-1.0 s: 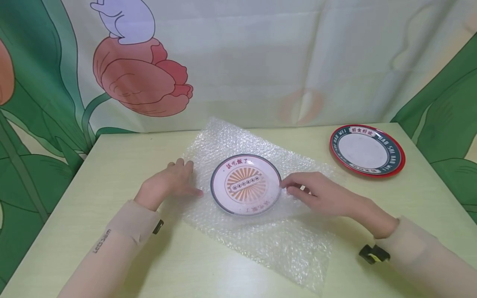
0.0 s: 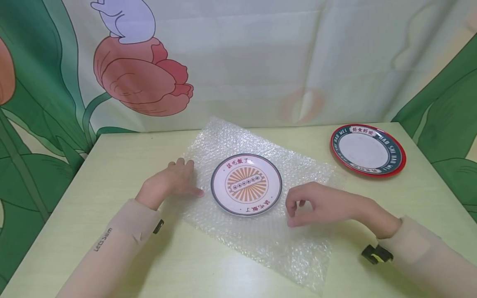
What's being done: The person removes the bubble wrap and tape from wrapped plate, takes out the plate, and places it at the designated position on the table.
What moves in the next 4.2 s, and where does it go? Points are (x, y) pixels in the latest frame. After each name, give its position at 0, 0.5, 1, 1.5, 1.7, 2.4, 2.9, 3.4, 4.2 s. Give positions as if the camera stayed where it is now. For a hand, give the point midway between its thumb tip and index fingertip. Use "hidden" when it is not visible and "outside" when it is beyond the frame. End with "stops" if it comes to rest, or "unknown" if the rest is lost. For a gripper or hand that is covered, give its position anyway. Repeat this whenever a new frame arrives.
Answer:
right hand: (280, 212) (281, 215) (281, 218) (279, 207) (276, 199) (271, 170) (269, 170) (268, 173) (271, 175)

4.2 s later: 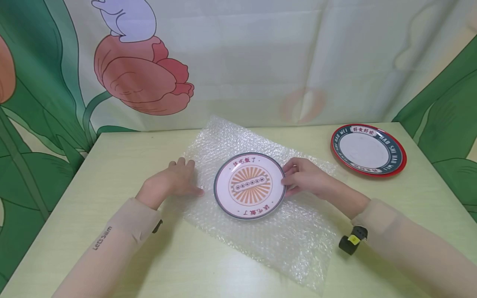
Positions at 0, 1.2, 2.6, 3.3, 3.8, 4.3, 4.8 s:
white plate with orange sunburst pattern: (250, 185) (295, 158) (355, 147) (369, 148) stops
right hand: (272, 175) (313, 159) (361, 155) (373, 159) stops

